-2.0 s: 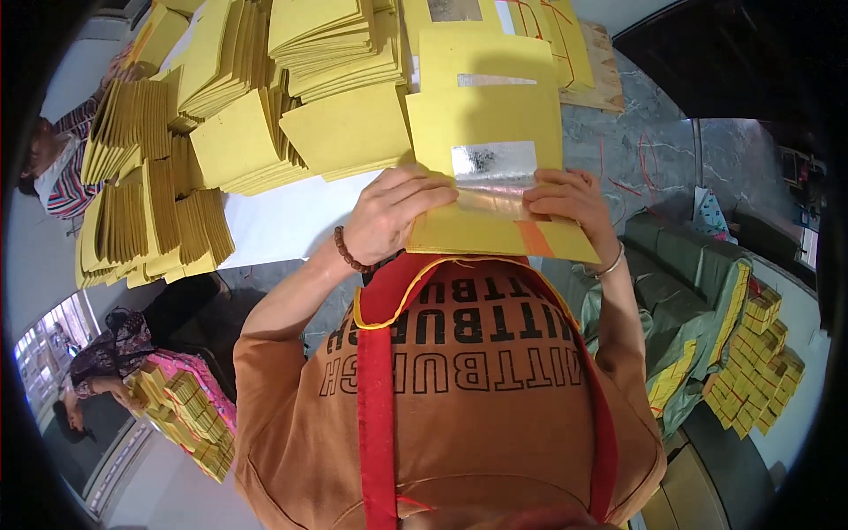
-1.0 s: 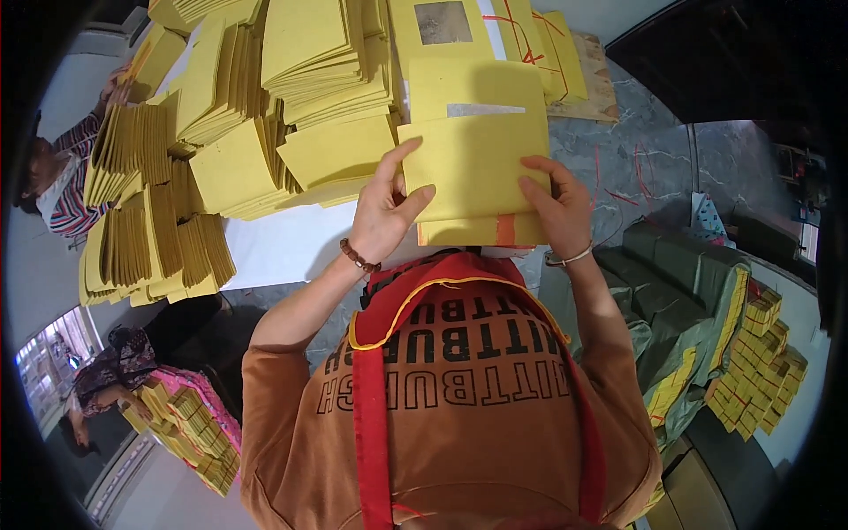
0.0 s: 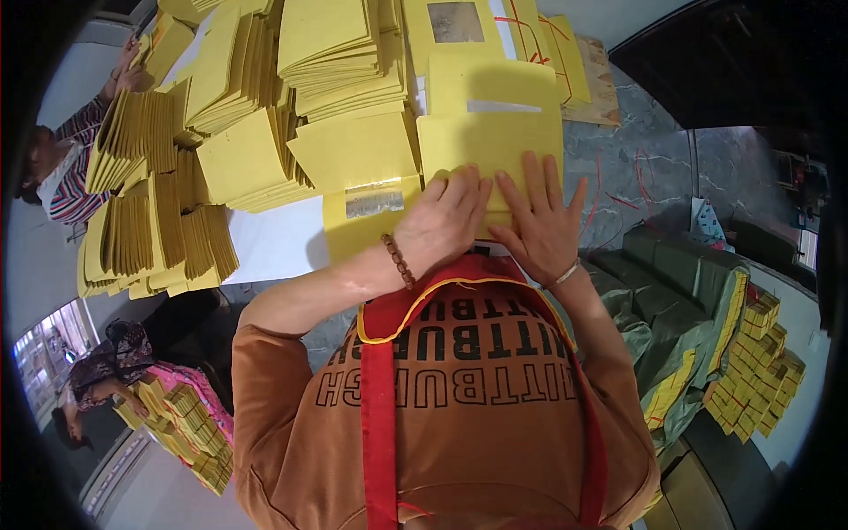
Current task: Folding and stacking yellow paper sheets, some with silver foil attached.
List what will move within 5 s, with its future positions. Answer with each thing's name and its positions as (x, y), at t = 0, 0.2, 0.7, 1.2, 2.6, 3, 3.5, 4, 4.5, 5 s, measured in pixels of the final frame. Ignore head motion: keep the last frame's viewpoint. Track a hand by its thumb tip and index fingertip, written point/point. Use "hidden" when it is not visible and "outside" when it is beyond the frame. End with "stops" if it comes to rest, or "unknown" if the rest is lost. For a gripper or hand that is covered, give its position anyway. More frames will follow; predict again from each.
yellow paper sheet with silver foil: (490, 159) (488, 158) (489, 152) (311, 113) (364, 143) stops
left hand: (464, 213)/(483, 175) (465, 213)/(482, 175) (478, 195)/(488, 170) (261, 125)/(268, 104) (357, 175)/(370, 149) (362, 174)/(376, 150) (378, 183)/(375, 150) (379, 172)/(375, 147) (385, 177)/(374, 138) (388, 179)/(374, 140)
right hand: (491, 226)/(501, 175) (490, 221)/(504, 167) (589, 240)/(585, 216) (440, 248)/(435, 239) (359, 193)/(367, 168) (362, 193)/(370, 171) (392, 208)/(420, 169) (369, 170)/(381, 143) (396, 157)/(404, 133) (401, 160)/(413, 136)

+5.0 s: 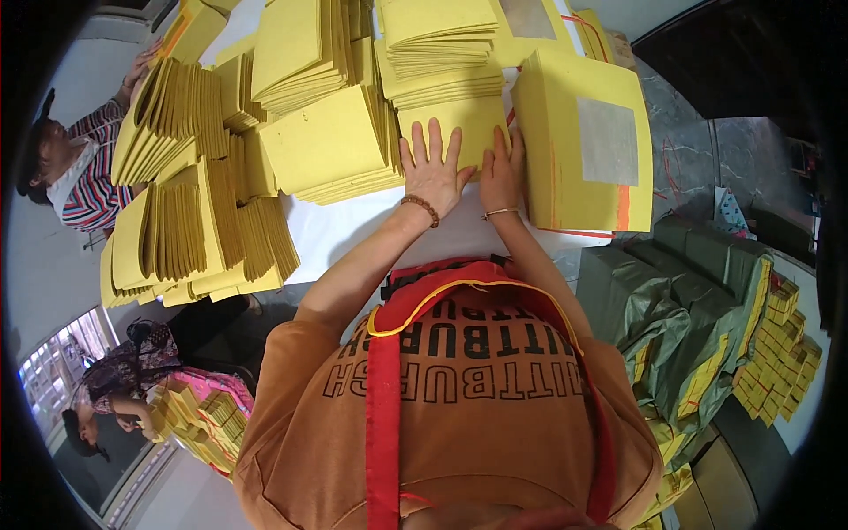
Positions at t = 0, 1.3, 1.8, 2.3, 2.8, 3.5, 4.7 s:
yellow paper sheet with silver foil: (603, 142) (603, 142) (603, 142) (603, 142) (598, 143) (596, 145) (603, 176)
left hand: (470, 170)/(456, 130) (488, 135)/(471, 118) (528, 126)/(517, 113) (536, 147)/(515, 124) (584, 225)/(593, 201) (576, 186)/(572, 185) (567, 213)/(573, 196)
right hand: (484, 152)/(496, 128) (641, 173)/(628, 134) (659, 145)/(651, 120) (647, 143)/(636, 113) (626, 169)/(617, 164) (645, 157)/(618, 163) (626, 216)/(622, 207)

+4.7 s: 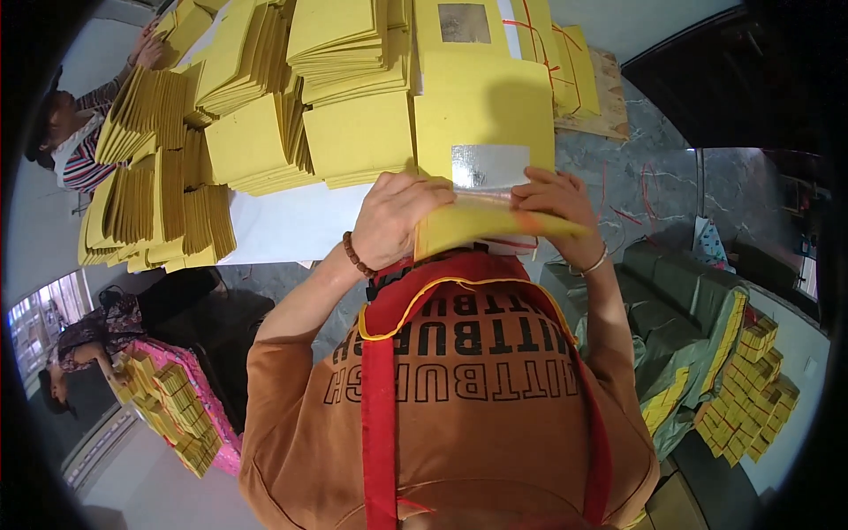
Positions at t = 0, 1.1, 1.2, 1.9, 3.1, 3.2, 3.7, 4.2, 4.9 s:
yellow paper sheet with silver foil: (489, 175) (485, 139) (485, 144) (485, 134) (437, 127) (368, 125) (371, 139) (370, 136) (360, 136)
left hand: (442, 213)/(451, 195) (434, 138)/(430, 114) (444, 139)/(446, 110) (507, 183)/(516, 130) (403, 153)/(421, 112) (355, 156)/(364, 117) (365, 173)/(375, 135) (401, 167)/(386, 127) (390, 130)/(399, 110)
right hand: (526, 222)/(521, 211) (529, 163)/(530, 144) (529, 164)/(530, 144) (503, 176)/(522, 127) (590, 150)/(597, 114) (579, 157)/(585, 117) (538, 170)/(535, 141) (528, 172)/(526, 148) (569, 156)/(573, 122)

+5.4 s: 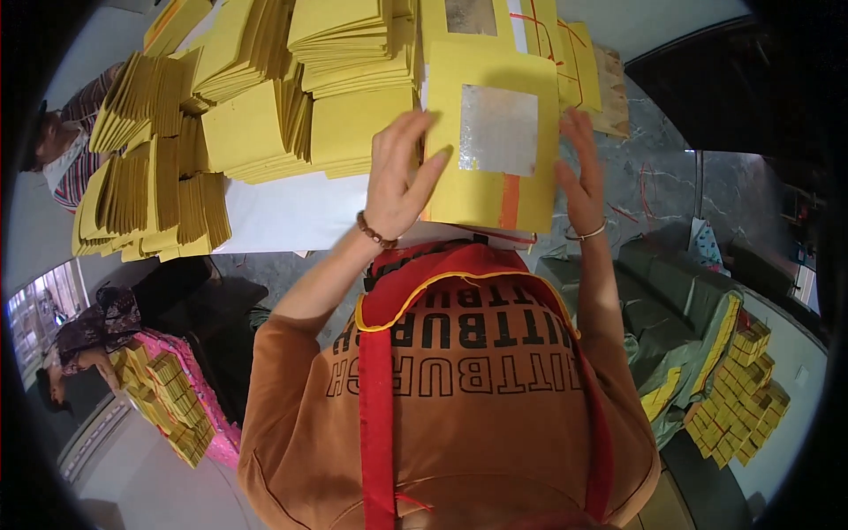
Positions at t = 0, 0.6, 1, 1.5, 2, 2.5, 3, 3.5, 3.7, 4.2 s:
left hand: (432, 148)/(408, 109) (475, 197)/(477, 187) (468, 176)/(468, 177) (469, 174)/(470, 178) (467, 172)/(468, 173) (437, 168)/(467, 151) (451, 166)/(446, 160) (452, 147)/(452, 130) (451, 136)/(443, 98) (499, 202)/(517, 146)
right hand: (566, 154)/(578, 113) (560, 163)/(519, 167) (576, 156)/(519, 156) (582, 155)/(518, 154) (539, 173)/(524, 155) (531, 174)/(528, 155) (534, 185)/(540, 158) (541, 162)/(539, 141) (541, 160)/(539, 141) (541, 166)/(549, 136)

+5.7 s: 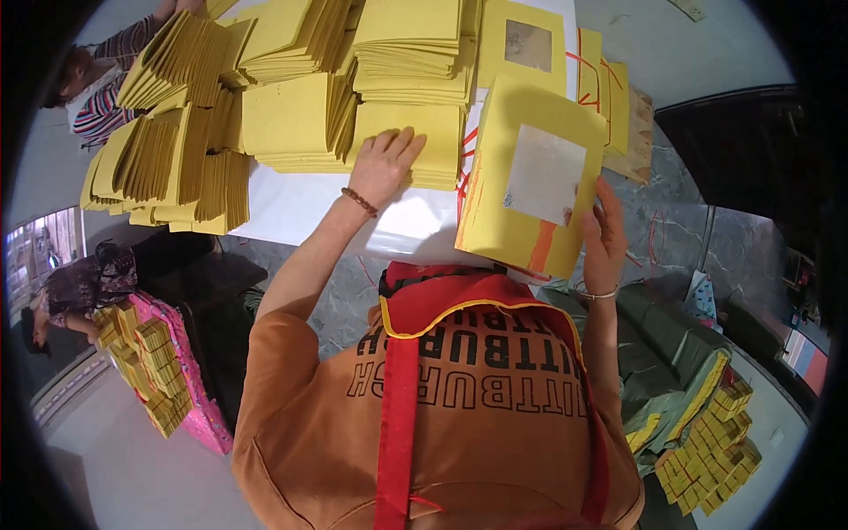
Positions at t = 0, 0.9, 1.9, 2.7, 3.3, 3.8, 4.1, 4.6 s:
left hand: (401, 162)/(420, 132) (442, 167)/(436, 131) (505, 247)/(507, 236) (503, 207)/(503, 211) (503, 259)/(531, 239) (512, 224)/(520, 217) (489, 256)/(523, 193) (485, 182)/(501, 171)
right hand: (584, 216)/(595, 184) (575, 218)/(603, 181) (566, 221)/(551, 217) (559, 244)/(557, 200) (565, 227)/(555, 211) (575, 230)/(564, 202) (568, 224)/(563, 204) (577, 215)/(578, 199)

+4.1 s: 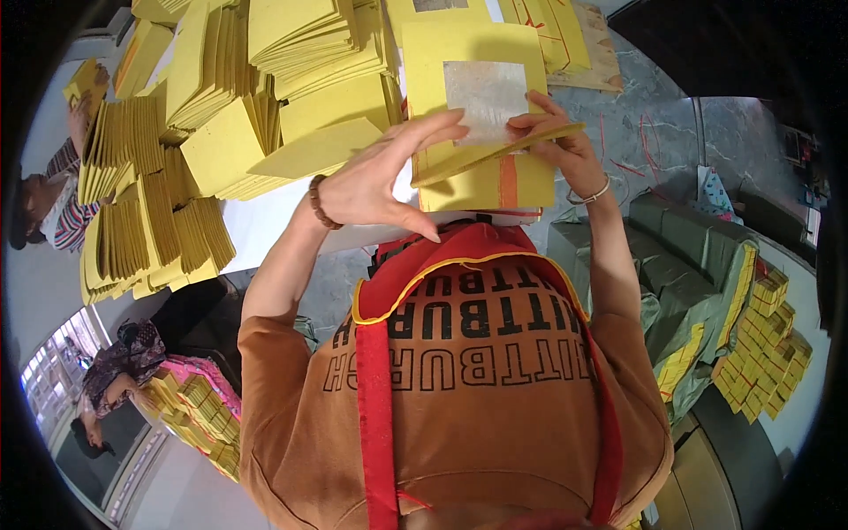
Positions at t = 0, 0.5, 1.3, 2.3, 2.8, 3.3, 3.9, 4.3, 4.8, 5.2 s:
yellow paper sheet with silver foil: (327, 132) (327, 132) (327, 132) (327, 132) (327, 132) (346, 137) hidden hidden hidden hidden
yellow paper sheet with silver foil: (482, 113) (487, 115) (476, 84) (476, 82) (479, 72) (512, 4) (352, 123) stops
left hand: (446, 210)/(459, 134) (421, 137)/(434, 120) (425, 92)/(402, 55) (479, 152)/(499, 93) (476, 105)/(497, 65) (465, 33)/(501, 13) (341, 150)/(355, 114) (342, 146)/(352, 113) (351, 151)/(350, 111) (363, 156)/(361, 120)
right hand: (531, 150)/(517, 131) (537, 137)/(532, 121) (533, 106)/(533, 87) (521, 106)/(528, 72) (585, 112)/(573, 92) (323, 210)/(310, 185) (338, 178)/(341, 164) (345, 173)/(344, 162) (368, 217)/(369, 177) (383, 173)/(418, 130)

